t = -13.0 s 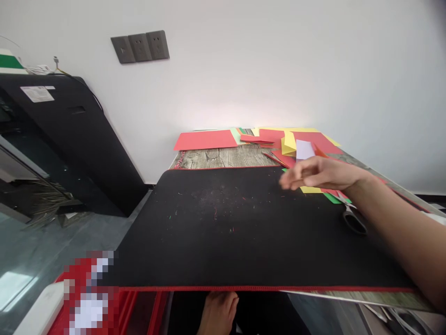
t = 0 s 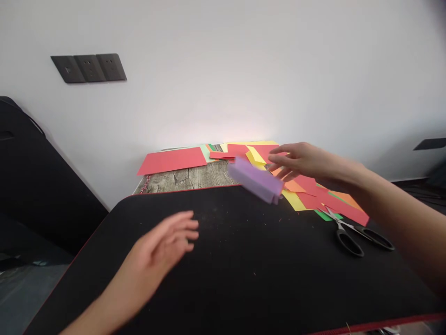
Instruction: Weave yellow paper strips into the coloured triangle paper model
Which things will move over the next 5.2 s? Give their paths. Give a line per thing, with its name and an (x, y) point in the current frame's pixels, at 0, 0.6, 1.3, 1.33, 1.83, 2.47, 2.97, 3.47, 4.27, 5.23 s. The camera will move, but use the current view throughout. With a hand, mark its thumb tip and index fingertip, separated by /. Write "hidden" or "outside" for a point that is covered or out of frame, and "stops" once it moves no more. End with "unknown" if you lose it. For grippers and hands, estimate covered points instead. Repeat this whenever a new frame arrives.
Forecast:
folded yellow paper sheet: (256, 158) (251, 159) (237, 185) (237, 185) (237, 185) (215, 196) (217, 200) (218, 194) (242, 184) (228, 185)
folded lilac paper sheet: (255, 181) (235, 211) (234, 210) (234, 210) (234, 210) (189, 217) stops
folded orange paper sheet: hidden (237, 198) (239, 199) (239, 199) (239, 199) (201, 220) stops
black-handled scissors: (351, 232) (351, 232) (351, 232) (351, 232) (351, 232) (351, 232) (348, 233) (320, 220) (272, 199) (268, 195)
left hand: (180, 238)/(190, 221) (215, 211)/(212, 197) (199, 194)/(199, 191) (200, 194)/(199, 191) (204, 200)/(203, 194) (190, 189)/(191, 190) (194, 195)/(197, 192) (234, 216)/(225, 201) (245, 195)/(238, 189) (239, 195)/(236, 189)
right hand: (274, 157)/(271, 157) (250, 164)/(253, 159) (274, 177)/(277, 173) (274, 178)/(276, 173) (269, 177)/(273, 177) (221, 211)/(227, 215) (344, 227)/(349, 230) unknown

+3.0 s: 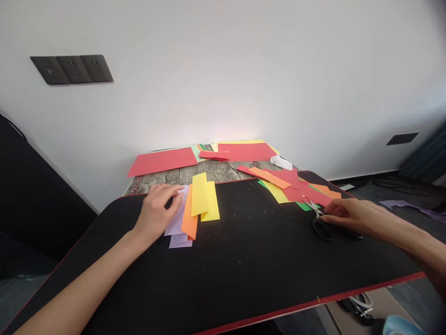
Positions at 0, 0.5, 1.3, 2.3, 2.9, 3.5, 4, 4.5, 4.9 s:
folded yellow paper sheet: (204, 197) (206, 191) (228, 181) (215, 182) (206, 184) (219, 179) (256, 147) (198, 187) (197, 185)
black-handled scissors: (324, 221) (298, 211) (254, 194) (251, 190) (268, 165) (256, 186) (285, 174) (241, 214) (275, 175)
left hand: (182, 193)/(185, 190) (221, 212)/(212, 198) (230, 191)/(225, 186) (225, 192)/(223, 186) (215, 187)/(216, 182) (219, 189)/(216, 181) (231, 195)/(229, 187) (215, 186)/(217, 181) (209, 184)/(208, 177)

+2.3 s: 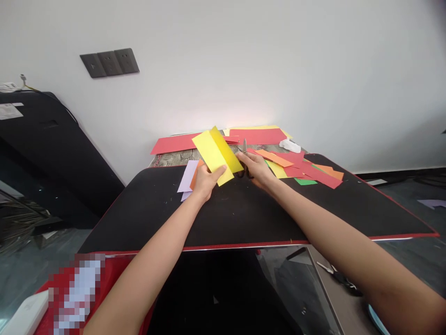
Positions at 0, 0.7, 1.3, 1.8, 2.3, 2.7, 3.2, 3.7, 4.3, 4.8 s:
folded yellow paper sheet: (217, 154) (210, 155) (222, 153) (256, 123) (202, 155) (202, 155) (203, 154) (205, 157) (210, 147) (208, 158)
black-handled scissors: (246, 160) (263, 139) (252, 158) (276, 145) (232, 172) (266, 145) (246, 157) (238, 166) (242, 160) (247, 158)
left hand: (224, 160)/(224, 157) (215, 156)/(218, 153) (219, 159)/(219, 154) (228, 162)/(228, 157) (215, 155)/(218, 153) (210, 153)/(211, 149) (211, 152)/(214, 147) (215, 153)/(219, 151) (222, 158)/(223, 156) (216, 154)/(219, 151)
right hand: (235, 153)/(232, 155) (255, 139)/(253, 137) (240, 152)/(237, 152) (256, 142)/(260, 141) (221, 177)/(224, 170) (262, 137)/(261, 142) (237, 155)/(234, 154) (227, 163)/(224, 164) (227, 162)/(233, 156) (235, 156)/(232, 156)

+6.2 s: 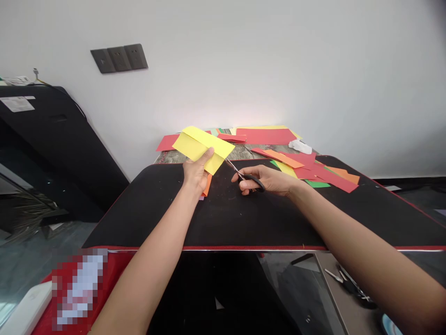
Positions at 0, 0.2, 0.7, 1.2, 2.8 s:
folded yellow paper sheet: (203, 149) (204, 147) (229, 144) (231, 140) (222, 146)
black-handled scissors: (242, 177) (245, 175) (267, 157) (275, 156) (251, 180)
left hand: (202, 143)/(205, 141) (202, 143)/(204, 141) (226, 152)/(227, 148) (234, 158)/(231, 148) (231, 157)/(223, 140)
right hand: (238, 186)/(233, 184) (237, 183)/(239, 180) (251, 152)/(255, 153) (261, 141)/(260, 154) unknown

